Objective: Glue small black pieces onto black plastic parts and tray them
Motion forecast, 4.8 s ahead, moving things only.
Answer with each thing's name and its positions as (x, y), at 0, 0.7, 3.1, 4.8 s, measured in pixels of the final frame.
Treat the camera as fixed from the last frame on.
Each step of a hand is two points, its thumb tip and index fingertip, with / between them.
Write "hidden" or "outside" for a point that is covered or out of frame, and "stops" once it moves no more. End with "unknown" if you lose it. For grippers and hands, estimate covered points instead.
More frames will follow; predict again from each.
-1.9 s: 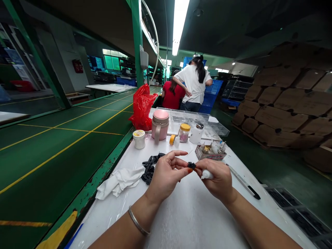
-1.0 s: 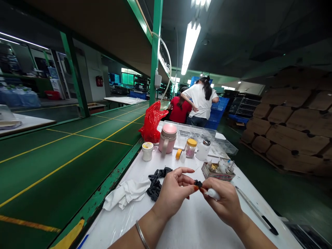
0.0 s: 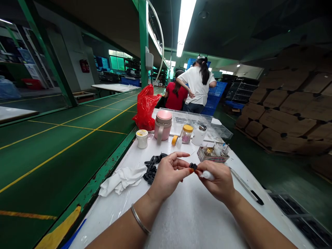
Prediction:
small white glue bottle: (207, 175) (207, 175) outside (187, 177)
right hand: (198, 171)/(196, 174) (198, 170)/(195, 173) outside (167, 188)/(174, 193)

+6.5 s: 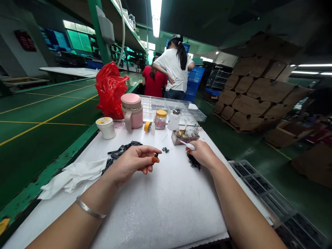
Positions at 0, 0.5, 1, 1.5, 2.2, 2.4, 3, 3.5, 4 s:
small white glue bottle: (189, 146) (180, 148) (180, 159) (180, 163) (181, 157) stops
black plastic part: (156, 155) (157, 153) (156, 157) (161, 158) (163, 157) (163, 157) (164, 159) (165, 158) (162, 156)
left hand: (159, 159)/(160, 155) (160, 156)/(160, 152) (162, 163)/(157, 158) (164, 166)/(159, 159) (164, 163)/(164, 158) stops
right hand: (191, 153)/(188, 153) (174, 153)/(172, 154) (168, 161)/(168, 165) (170, 163)/(168, 164) (167, 159)/(168, 164) (165, 158)/(168, 164) (166, 160)/(167, 164) (165, 161)/(168, 165) (165, 160)/(170, 157)

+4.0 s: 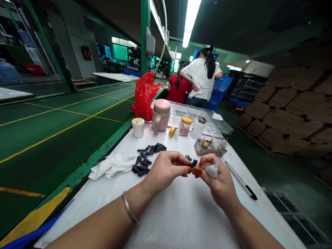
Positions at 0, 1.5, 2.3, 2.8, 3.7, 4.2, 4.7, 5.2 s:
small white glue bottle: (212, 170) (233, 152) (228, 155) (218, 163) (221, 160) (220, 160) (219, 164) (219, 165)
black plastic part: (193, 163) (219, 146) (213, 150) (202, 160) (205, 157) (204, 157) (201, 160) (200, 162)
tiny black piece: hidden hidden (197, 157) (189, 155) hidden hidden (194, 161) (194, 159)
left hand: (196, 170)/(192, 166) (193, 157)/(193, 155) (197, 156)/(193, 157) (188, 154)/(187, 150) (179, 170)/(182, 170) (178, 170)/(181, 171) (194, 159)/(189, 160) (193, 158)/(187, 160)
right hand: (197, 168)/(201, 166) (221, 152)/(218, 147) (215, 154)/(212, 151) (203, 164)/(201, 161) (206, 160)/(205, 156) (205, 160)/(205, 156) (202, 165)/(201, 162) (203, 166)/(201, 163)

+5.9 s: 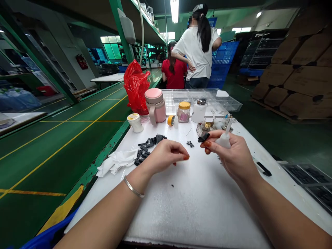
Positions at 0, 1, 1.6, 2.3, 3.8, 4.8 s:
small white glue bottle: (224, 140) (220, 139) (218, 139) (214, 148) (209, 146) (206, 145)
black plastic part: (203, 138) (202, 137) (200, 138) (193, 148) (192, 146) (185, 146)
tiny black piece: (173, 185) hidden hidden (184, 148) (190, 152) (178, 174)
left hand: (190, 158)/(189, 158) (166, 169)/(172, 175) (174, 167)/(179, 171) (185, 147)/(184, 147) (193, 153)/(191, 153) (191, 150)/(188, 151)
right hand: (204, 141)/(204, 137) (203, 141)/(203, 137) (201, 142)/(201, 138) (196, 152)/(195, 147) (194, 149)/(195, 146) (192, 147)/(194, 144)

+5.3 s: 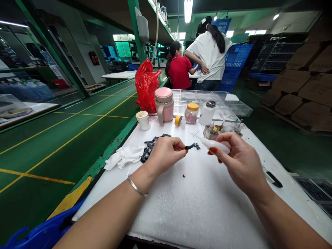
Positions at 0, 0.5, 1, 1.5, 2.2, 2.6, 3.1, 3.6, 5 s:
small white glue bottle: (215, 145) (219, 147) (219, 147) (219, 147) (219, 147) (230, 140) (228, 138) (217, 153) (230, 162)
black plastic part: (189, 147) (189, 150) (189, 151) (189, 151) (190, 151) (191, 150) (191, 149) (197, 152) (205, 153)
tiny black piece: (184, 176) (184, 176) (184, 176) (184, 176) (184, 176) (184, 176) (184, 176) (184, 176) (191, 149)
left hand: (186, 152)/(186, 153) (187, 154)/(187, 156) (186, 155)/(187, 156) (186, 155)/(187, 156) (186, 155)/(187, 156) (188, 155)/(187, 156) (194, 155)/(190, 155) (200, 157)/(198, 157) (191, 149)/(188, 147)
right hand: (210, 145)/(214, 143) (214, 148)/(217, 145) (214, 149)/(217, 145) (214, 149)/(217, 145) (213, 149)/(217, 146) (228, 139)/(226, 138) (219, 142)/(225, 135) (199, 153)/(199, 160) (206, 158)/(208, 167)

